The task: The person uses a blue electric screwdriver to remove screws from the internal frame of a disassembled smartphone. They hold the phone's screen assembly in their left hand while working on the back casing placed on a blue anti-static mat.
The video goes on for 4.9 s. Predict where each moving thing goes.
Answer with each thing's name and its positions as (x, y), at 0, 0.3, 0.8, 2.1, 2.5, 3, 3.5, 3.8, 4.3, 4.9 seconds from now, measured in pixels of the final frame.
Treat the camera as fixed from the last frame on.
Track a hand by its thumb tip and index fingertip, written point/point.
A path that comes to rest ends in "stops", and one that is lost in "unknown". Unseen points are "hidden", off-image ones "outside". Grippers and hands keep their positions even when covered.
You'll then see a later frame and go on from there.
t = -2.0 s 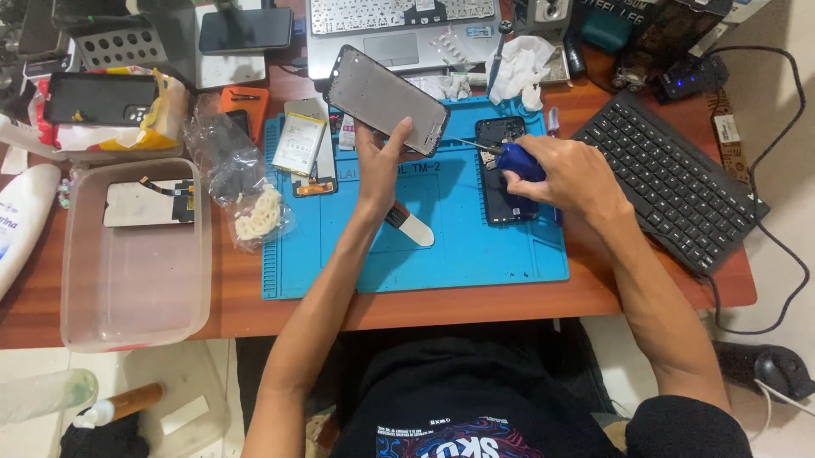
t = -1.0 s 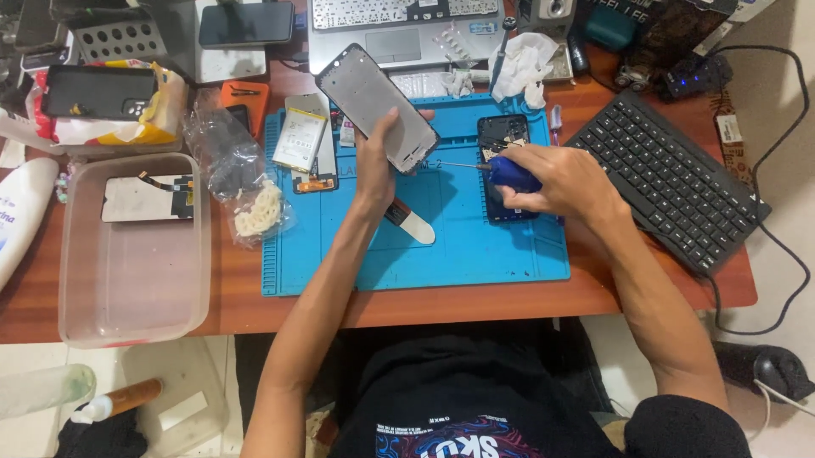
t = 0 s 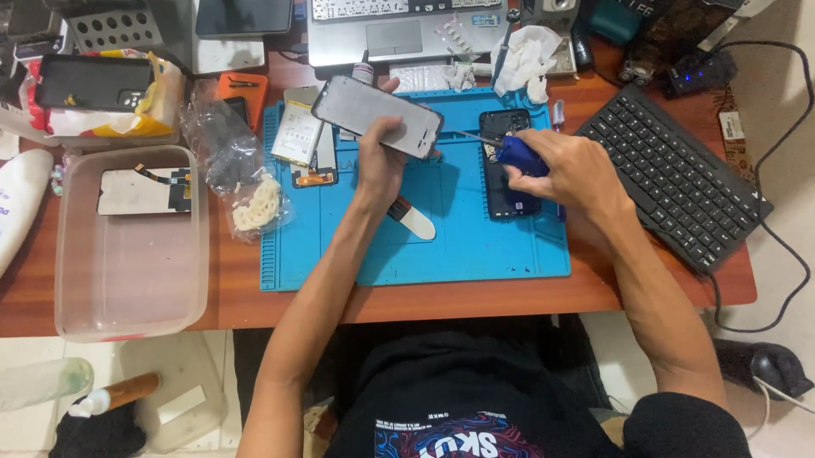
gray smartphone screen frame with black rim: (377, 117) (381, 114) (385, 112) (388, 112) (396, 120) stops
left hand: (396, 101)/(415, 102) (408, 97)/(417, 97) (409, 102)/(412, 86) (405, 99)/(412, 89) (422, 100)/(409, 110) (421, 103)/(420, 113) (428, 102)/(411, 109) stops
right hand: (502, 174)/(515, 144) (505, 165)/(519, 135) (503, 165)/(518, 136) (511, 167)/(526, 141) (512, 172)/(527, 146) (505, 182)/(524, 154) (503, 185)/(522, 158) (504, 188)/(522, 160) stops

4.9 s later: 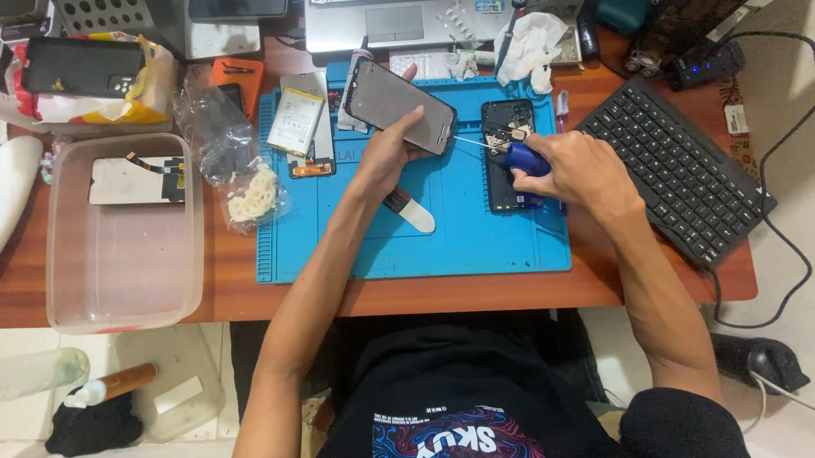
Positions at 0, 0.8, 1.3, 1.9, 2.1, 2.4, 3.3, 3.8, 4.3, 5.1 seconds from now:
left hand: (428, 90)/(413, 98) (429, 88)/(417, 101) (426, 93)/(412, 102) (427, 91)/(411, 101) (426, 90)/(417, 102) (429, 89)/(422, 103) stops

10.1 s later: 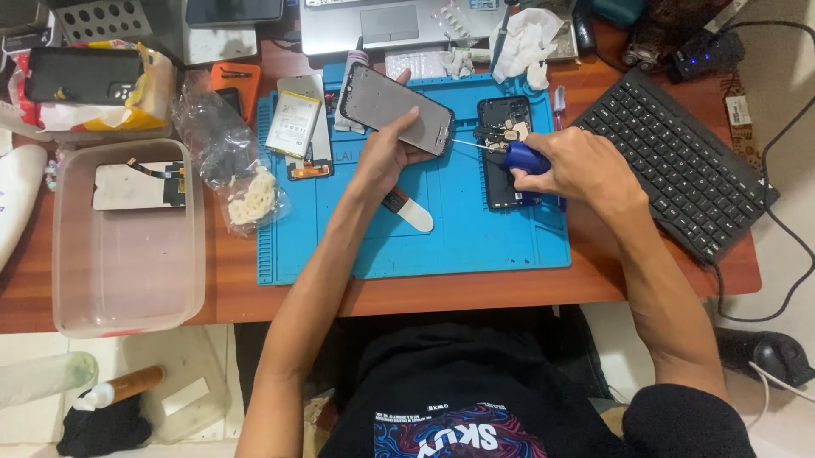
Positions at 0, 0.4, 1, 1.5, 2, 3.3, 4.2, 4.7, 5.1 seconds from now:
gray smartphone screen frame with black rim: (396, 109) (397, 110) (397, 110) (386, 96) (380, 95) (379, 100) (386, 100) stops
blue electric screwdriver: (528, 160) (529, 162) (528, 165) (537, 138) (534, 141) (530, 151) (532, 139) stops
left hand: (418, 93)/(418, 104) (418, 93)/(418, 103) (417, 93)/(416, 106) (404, 94)/(383, 46) (396, 93)/(380, 42) (390, 85)/(414, 77) (405, 85)/(432, 82) (406, 89)/(431, 90) (407, 87)/(431, 89)
right hand: (509, 181)/(531, 159) (510, 180)/(531, 161) (509, 187)/(527, 163) (519, 155)/(532, 121) (516, 156)/(528, 120) (507, 168)/(525, 137) (510, 154)/(529, 122) (508, 152)/(522, 113) (509, 156)/(528, 123)

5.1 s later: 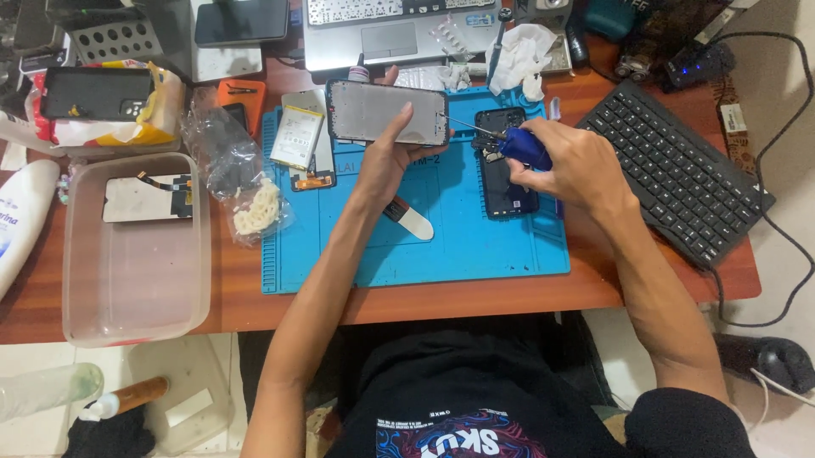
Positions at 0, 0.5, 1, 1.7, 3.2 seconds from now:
gray smartphone screen frame with black rim: (387, 113) (386, 114) (387, 114) (408, 130) (423, 141)
blue electric screwdriver: (528, 150) (529, 150) (543, 157) stops
left hand: (405, 101)/(429, 102) (404, 99)/(430, 101) (404, 102)/(430, 105) (432, 114)/(417, 119) (456, 142)/(461, 140)
right hand: (506, 166)/(524, 133) (510, 167)/(529, 132) (511, 153)/(520, 155) (527, 127)/(520, 156) (525, 127)/(523, 141)

